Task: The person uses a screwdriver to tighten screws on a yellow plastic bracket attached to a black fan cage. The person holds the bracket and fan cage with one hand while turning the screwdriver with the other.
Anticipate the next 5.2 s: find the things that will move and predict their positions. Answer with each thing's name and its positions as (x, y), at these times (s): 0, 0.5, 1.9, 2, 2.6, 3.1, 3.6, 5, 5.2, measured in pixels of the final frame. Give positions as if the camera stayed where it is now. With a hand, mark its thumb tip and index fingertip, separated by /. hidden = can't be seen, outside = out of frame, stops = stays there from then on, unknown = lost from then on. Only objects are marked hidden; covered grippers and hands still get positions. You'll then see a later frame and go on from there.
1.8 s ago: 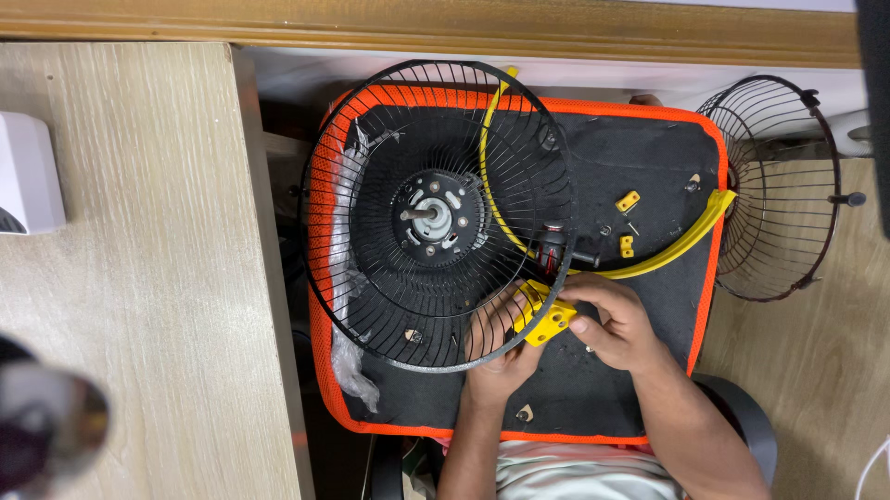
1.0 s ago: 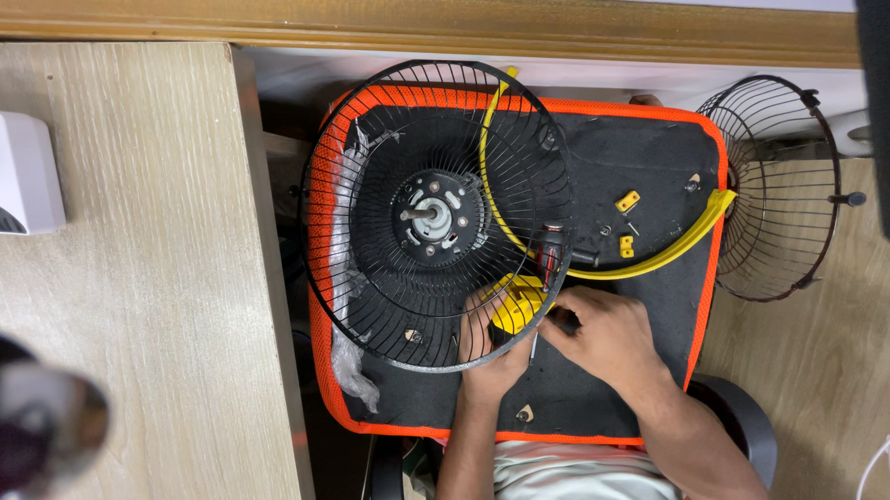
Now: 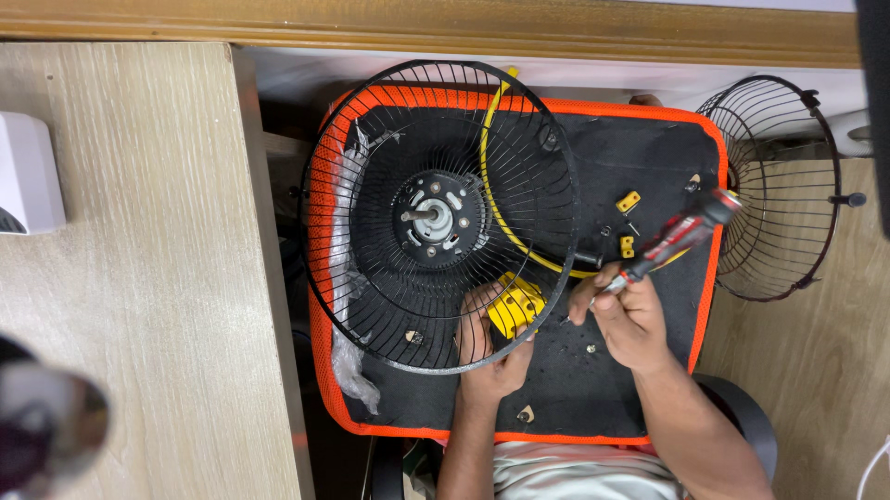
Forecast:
red and black screwdriver: (659, 251) (716, 334) (661, 350) (658, 350) (657, 335) (648, 334) (665, 329) (588, 295) (574, 307)
left hand: (528, 325)/(496, 288) (530, 316)/(502, 287) (536, 312)/(509, 282) (533, 312)/(509, 281) (524, 305)/(498, 279) (526, 303)/(506, 276) (524, 305)/(498, 277) (504, 325)/(494, 287) (515, 332)/(494, 290)
right hand: (604, 298)/(597, 283) (632, 328)/(632, 299) (588, 340)/(585, 323) (583, 340)/(582, 322) (573, 322)/(569, 305) (557, 323)/(573, 306) (559, 318)/(570, 302) (557, 315)/(544, 310) (556, 315)/(543, 301)

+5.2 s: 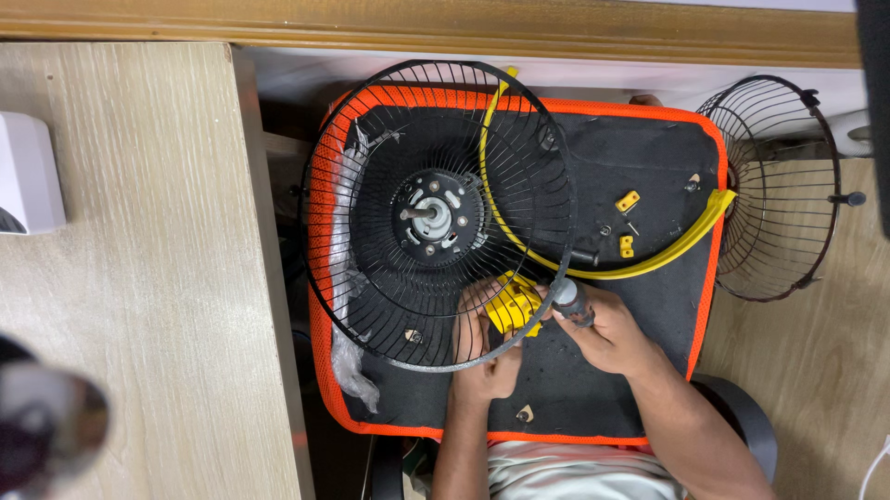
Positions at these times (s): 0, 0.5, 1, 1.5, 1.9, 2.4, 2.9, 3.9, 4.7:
red and black screwdriver: (574, 307) (576, 300) (591, 267) (532, 267) (502, 271) stops
yellow plastic bracket: (513, 306) (519, 307) (519, 307) (526, 311) (527, 311) (539, 317) (548, 305) stops
left hand: (515, 331)/(494, 289) (529, 316)/(502, 291) (527, 316)/(503, 296) (540, 323)/(506, 301) (552, 328)/(507, 293) (562, 348)/(512, 283) (543, 328)/(533, 295) (537, 327)/(520, 314) (529, 322)/(519, 307)
right hand: (556, 314)/(543, 301) (557, 310)/(546, 307) (578, 299)/(569, 282) (556, 307)/(557, 276) (551, 324)/(550, 304) (549, 343)/(548, 285) (551, 334)/(564, 284) (557, 332)/(568, 287) (550, 338)/(566, 290)

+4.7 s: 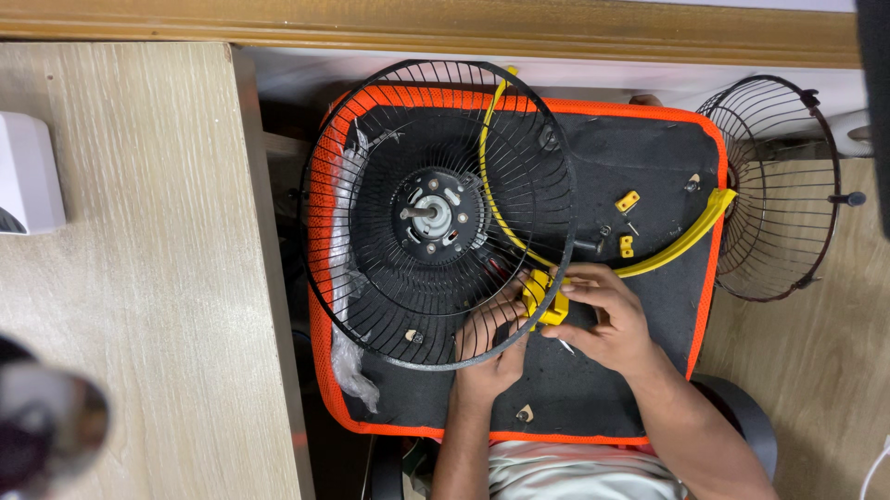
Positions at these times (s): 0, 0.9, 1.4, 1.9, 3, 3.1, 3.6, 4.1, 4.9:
red and black screwdriver: (501, 271) (501, 271) (501, 271) (501, 271) (501, 271) (501, 271) (501, 271) (501, 271) (546, 280)
yellow plastic bracket: (545, 300) (538, 309) (541, 312) (542, 311) (537, 299) (539, 302) (541, 304) (527, 304) (510, 305)
left hand: (528, 322)/(518, 307) (538, 334)/(517, 296) (536, 335)/(516, 297) (538, 334)/(517, 300) (542, 321)/(542, 306) (546, 319)/(522, 297) (542, 318)/(524, 297) (525, 310)/(508, 293) (520, 314)/(489, 292)
right hand: (548, 338)/(565, 289) (541, 340)/(551, 306) (550, 340)/(553, 292) (551, 338)/(554, 295) (554, 328)/(555, 283) (558, 325)/(558, 287) (564, 323)/(558, 292) (557, 313)/(555, 281) (566, 319)/(579, 329)

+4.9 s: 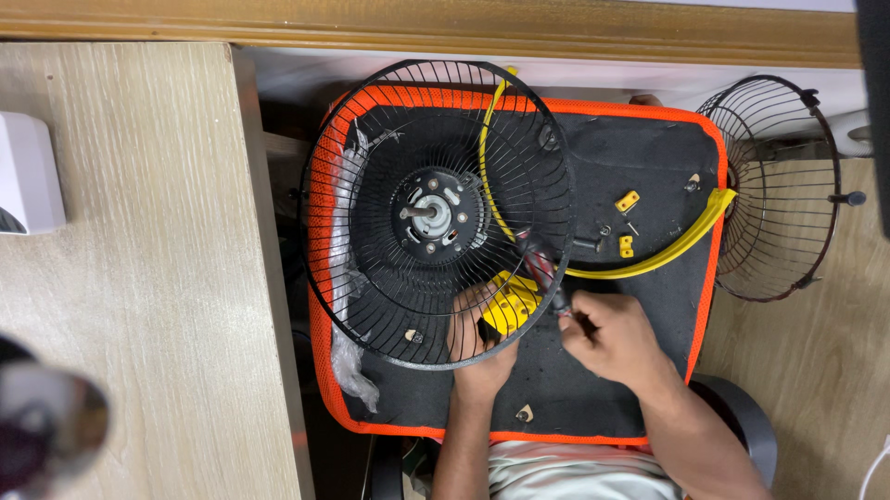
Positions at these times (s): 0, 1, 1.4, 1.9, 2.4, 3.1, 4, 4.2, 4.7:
red and black screwdriver: (547, 279) (643, 328) (624, 346) (611, 339) (614, 337) (605, 347) (606, 354) (612, 340) (606, 349)
yellow plastic bracket: (510, 304) (536, 290) stops
left hand: (520, 314)/(490, 291) (548, 297)/(518, 264) (545, 298)/(525, 268) stops
right hand: (566, 318)/(580, 329) (573, 314)/(582, 301) (562, 324)/(570, 313) (565, 319)/(563, 307) (550, 315)/(569, 297) (549, 316)/(555, 307) (548, 323)/(552, 312) (558, 318)/(562, 302) (548, 321)/(556, 307)

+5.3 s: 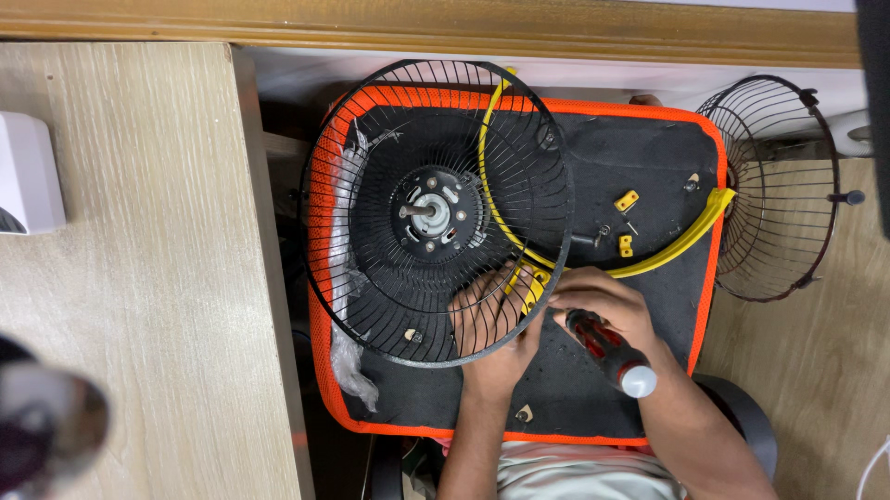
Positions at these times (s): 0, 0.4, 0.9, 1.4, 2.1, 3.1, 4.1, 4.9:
red and black screwdriver: (594, 337) (581, 335) (603, 324) (599, 334) (600, 338) (599, 338) (605, 318) (599, 335)

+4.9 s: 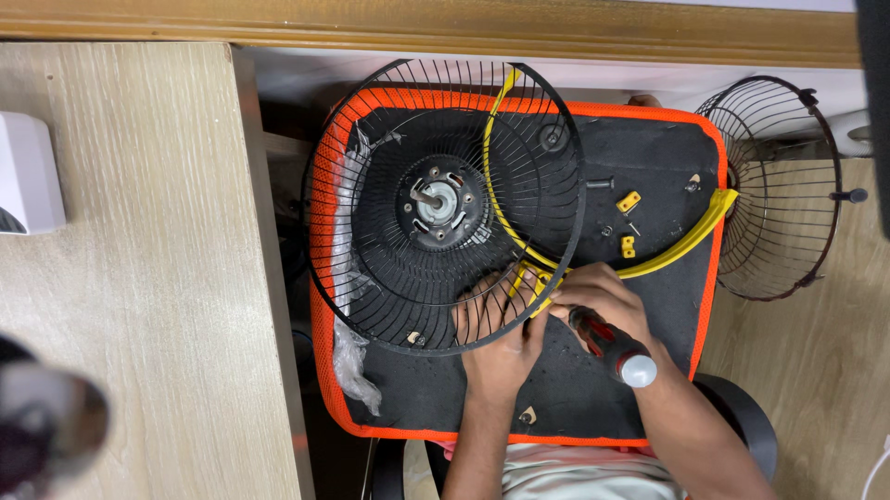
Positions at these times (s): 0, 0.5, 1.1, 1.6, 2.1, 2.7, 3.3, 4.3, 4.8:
red and black screwdriver: (599, 335) (628, 346) (637, 344) (665, 316) (700, 308) (698, 285) (590, 271) (496, 291) (496, 291)
yellow plastic bracket: (535, 289) (536, 290) (537, 290) (535, 290) (538, 291) (540, 302) (539, 321) (542, 323) (552, 320)
left hand: (544, 299)/(525, 276) (544, 300)/(525, 276) (544, 298)/(523, 274) (544, 298)/(523, 273) (545, 299)/(525, 274) (544, 313)/(518, 287) (550, 342)/(531, 301) (542, 349)/(531, 300) (549, 345)/(535, 296)
right hand: (548, 315)/(555, 298) (553, 318)/(575, 305) (559, 324)/(573, 306) (580, 311)/(575, 301) (612, 298)/(608, 286) (616, 301)/(609, 292) (583, 307)/(574, 304) (558, 343)/(556, 297) (552, 350)/(561, 301)

